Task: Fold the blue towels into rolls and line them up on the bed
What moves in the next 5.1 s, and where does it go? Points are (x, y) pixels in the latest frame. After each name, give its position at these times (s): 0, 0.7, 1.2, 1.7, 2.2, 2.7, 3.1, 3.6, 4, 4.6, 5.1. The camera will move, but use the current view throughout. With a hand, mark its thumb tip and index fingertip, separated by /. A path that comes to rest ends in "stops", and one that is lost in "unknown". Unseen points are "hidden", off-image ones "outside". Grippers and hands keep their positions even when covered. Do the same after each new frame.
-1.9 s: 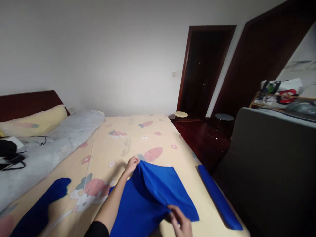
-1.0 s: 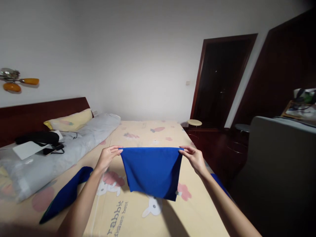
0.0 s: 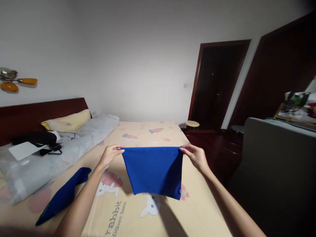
blue towel: (154, 170) (154, 169) (151, 162) (152, 160) (154, 194) (156, 202) stops
left hand: (125, 151)/(124, 147) (126, 149)/(124, 150) (131, 141)/(129, 143) (131, 164)/(131, 165) (126, 218)/(129, 223) (128, 232)/(130, 232) (152, 222)/(156, 211) (126, 229)/(131, 220) (149, 234)/(152, 217) (151, 218)/(153, 207) (130, 221)/(136, 213)
right hand: (180, 149)/(180, 149) (179, 147)/(179, 151) (170, 138)/(171, 142) (175, 162)/(174, 164) (181, 215)/(181, 219) (183, 232)/(183, 232) (161, 223)/(154, 215) (182, 232)/(175, 222) (163, 232)/(156, 222) (163, 218)/(155, 209) (182, 223)/(178, 213)

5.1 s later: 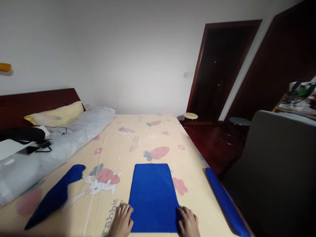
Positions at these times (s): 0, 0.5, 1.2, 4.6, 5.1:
left hand: (128, 218)/(134, 209) (141, 200)/(145, 189) (140, 186)/(141, 177) (128, 230)/(137, 222) (124, 228)/(129, 231)
right hand: (180, 218)/(176, 208) (166, 201)/(162, 192) (160, 184)/(161, 176) unknown

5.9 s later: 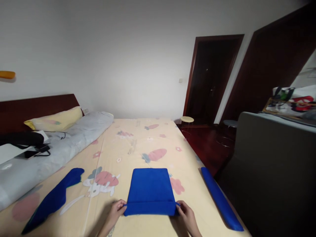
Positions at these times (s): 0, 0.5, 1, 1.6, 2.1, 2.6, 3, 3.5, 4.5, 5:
blue towel: (151, 193) (152, 197) (152, 197) (152, 198) (152, 197) (152, 199) (151, 199) (152, 198) (151, 199) (151, 202)
left hand: (128, 205)/(126, 207) (125, 218)/(129, 213) (134, 219)/(135, 210) (127, 227)/(132, 223) (122, 223)/(130, 221) (124, 219)/(128, 211) (129, 218)/(134, 215) (133, 224)/(137, 212) (124, 225)/(131, 212) (122, 228)/(129, 222)
right hand: (176, 204)/(175, 207) (178, 214)/(176, 212) (170, 216)/(169, 215) (175, 225)/(171, 218) (177, 221)/(171, 214) (178, 217)/(175, 213) (175, 221)/(172, 213) (170, 224)/(166, 214) (176, 223)/(170, 212) (177, 224)/(172, 217)

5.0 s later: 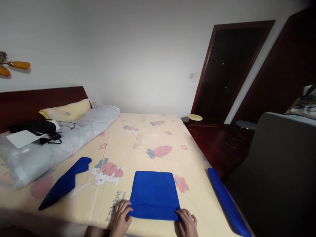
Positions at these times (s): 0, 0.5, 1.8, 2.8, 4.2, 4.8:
left hand: (125, 217)/(132, 213) (129, 208)/(131, 203) (129, 215)/(138, 203) (129, 206)/(133, 197) (135, 217)/(142, 203) (133, 192)/(136, 183)
right hand: (180, 221)/(175, 213) (181, 211)/(180, 206) (179, 216)/(174, 205) (180, 210)/(180, 202) (174, 217)/(168, 203) (176, 195)/(173, 185)

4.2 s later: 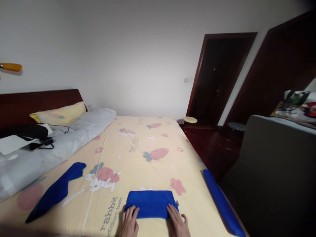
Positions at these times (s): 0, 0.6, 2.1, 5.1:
blue towel: (151, 204) (152, 195) (150, 191) hidden
left hand: (132, 223)/(139, 208) (129, 197)/(133, 188) (132, 199)/(138, 186) (83, 187)/(84, 188)
right hand: (171, 221)/(166, 207) (173, 198)/(170, 188) (169, 196)/(165, 186) unknown

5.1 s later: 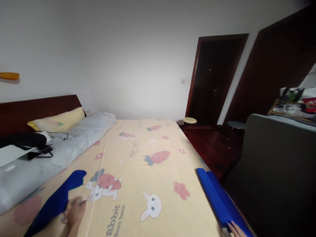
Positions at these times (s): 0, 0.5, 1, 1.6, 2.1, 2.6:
blue towel with green trim: (55, 201) (71, 192) (86, 184) (160, 206) (168, 210) (173, 208)

